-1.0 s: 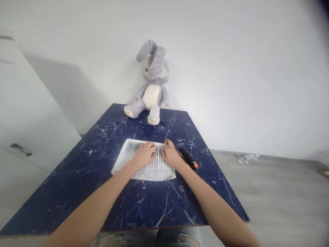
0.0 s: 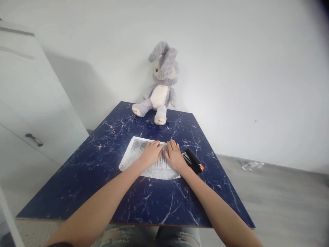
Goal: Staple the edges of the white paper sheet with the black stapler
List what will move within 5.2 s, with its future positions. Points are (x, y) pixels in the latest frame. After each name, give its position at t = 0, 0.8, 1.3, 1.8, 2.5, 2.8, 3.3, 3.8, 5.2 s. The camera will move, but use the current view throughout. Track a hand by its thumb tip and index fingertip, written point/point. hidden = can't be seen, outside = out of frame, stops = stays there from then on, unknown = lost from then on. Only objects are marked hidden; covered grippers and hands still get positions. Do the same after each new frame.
white printed paper sheet: (151, 158) (154, 160) (150, 162) (126, 153) (109, 147) (112, 149) (137, 164) (150, 166) (150, 166)
black stapler with orange button: (193, 161) (185, 162) (167, 164) (142, 152) (125, 145) (127, 149) (156, 164) (163, 169) (169, 158)
left hand: (161, 151)/(163, 150) (162, 154)/(165, 155) (124, 119)/(119, 127) (43, 129)/(55, 140) (49, 128)/(62, 138) (51, 128)/(62, 138) (77, 123)/(77, 134) (157, 139)/(155, 145) (151, 136)/(162, 144)
right hand: (165, 151)/(167, 142) (182, 154)/(181, 152) (166, 146)/(170, 138) (137, 139)/(140, 132) (123, 134)/(123, 127) (125, 137)/(128, 129) (151, 150)/(154, 140) (162, 151)/(162, 144) (180, 165)/(169, 154)

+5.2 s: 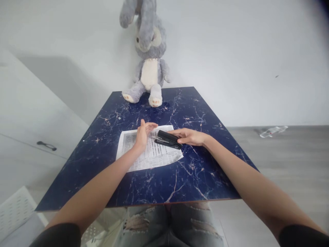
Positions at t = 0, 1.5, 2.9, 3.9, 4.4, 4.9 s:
left hand: (142, 119)/(157, 126) (141, 123)/(146, 116) (122, 123)/(121, 117) (118, 120)/(120, 116) (151, 125)/(152, 122) (155, 138)/(156, 137)
right hand: (178, 144)/(165, 135) (169, 143)/(166, 139) (186, 124)/(186, 122) (189, 123)/(185, 122) (163, 147)/(160, 135) (165, 145)/(160, 137)

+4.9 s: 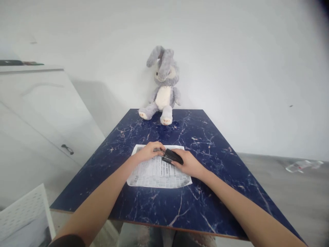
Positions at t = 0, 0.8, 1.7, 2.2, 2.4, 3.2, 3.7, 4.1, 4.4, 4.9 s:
white printed paper sheet: (159, 167) (159, 167) (159, 167) (159, 167) (159, 167) (159, 167) (160, 166) (159, 163) (158, 160) (156, 161)
black stapler with orange button: (173, 158) (174, 157) (180, 151) (182, 151) (182, 153) (201, 137) (196, 143) (198, 146) (194, 150) (193, 153)
left hand: (163, 153)/(165, 152) (164, 157)/(164, 155) (165, 151)/(165, 150) (164, 151)/(166, 148) (164, 155)/(166, 150) (166, 151)/(167, 150) (167, 154)/(170, 148) (163, 148)/(167, 145) (159, 144)/(163, 141) (163, 147)/(165, 142)
right hand: (173, 162)/(169, 153) (174, 161)/(170, 154) (180, 155)/(177, 148) (181, 154)/(178, 148) (180, 158)/(178, 150) (197, 139)/(199, 132) (196, 144)/(193, 137) (201, 149)/(193, 143) (198, 152)/(188, 147) (195, 155)/(185, 151)

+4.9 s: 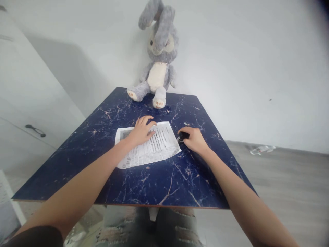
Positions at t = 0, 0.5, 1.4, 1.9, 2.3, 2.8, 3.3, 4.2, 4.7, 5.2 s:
left hand: (154, 131)/(156, 126) (163, 151)/(175, 146) (163, 150)/(176, 146) (163, 151)/(176, 147) (163, 151)/(176, 146) (163, 151)/(175, 146) stops
right hand: (187, 139)/(177, 135) (185, 139)/(176, 136) (185, 140)/(175, 137) (183, 141)/(175, 139) (183, 132)/(174, 133) (176, 130)/(172, 134) (176, 131)/(172, 133) (175, 131)/(172, 134) (175, 131)/(173, 134) (173, 133)/(172, 133)

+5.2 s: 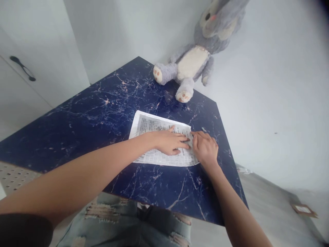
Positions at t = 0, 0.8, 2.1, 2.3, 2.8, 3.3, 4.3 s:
white printed paper sheet: (163, 140) (163, 140) (177, 144) stops
black stapler with orange button: hidden (203, 143) (204, 140) (207, 142) (211, 144) stops
left hand: (180, 152)/(190, 150) (179, 152)/(188, 152) (184, 157)/(196, 154) (182, 157)/(194, 155) (179, 153)/(197, 154) (180, 152)/(197, 153) (174, 147)/(192, 148)
right hand: (195, 136)/(190, 134) (191, 137)/(190, 134) (202, 135)/(199, 141) (201, 137)/(200, 141) (232, 130)/(214, 138) (232, 129)/(213, 136) (217, 131)/(209, 140)

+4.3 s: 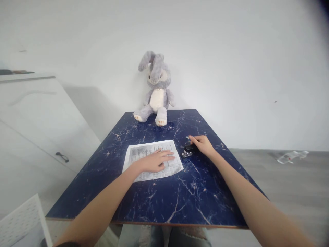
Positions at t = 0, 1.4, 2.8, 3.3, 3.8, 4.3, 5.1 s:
black stapler with orange button: (191, 150) (191, 148) (191, 146) (191, 147) (191, 148) (179, 147) (176, 149)
left hand: (162, 165)/(177, 160) (172, 167)/(179, 165) (171, 164)/(177, 161) (162, 148)/(166, 146) (161, 145)/(165, 146) (164, 144)/(165, 142) (166, 146)/(163, 148)
right hand: (188, 137)/(192, 146) (188, 151)/(188, 148) (198, 131)/(195, 139) (196, 133)/(194, 141) (194, 136)/(190, 141) (184, 147)/(173, 145) (176, 151)/(172, 147)

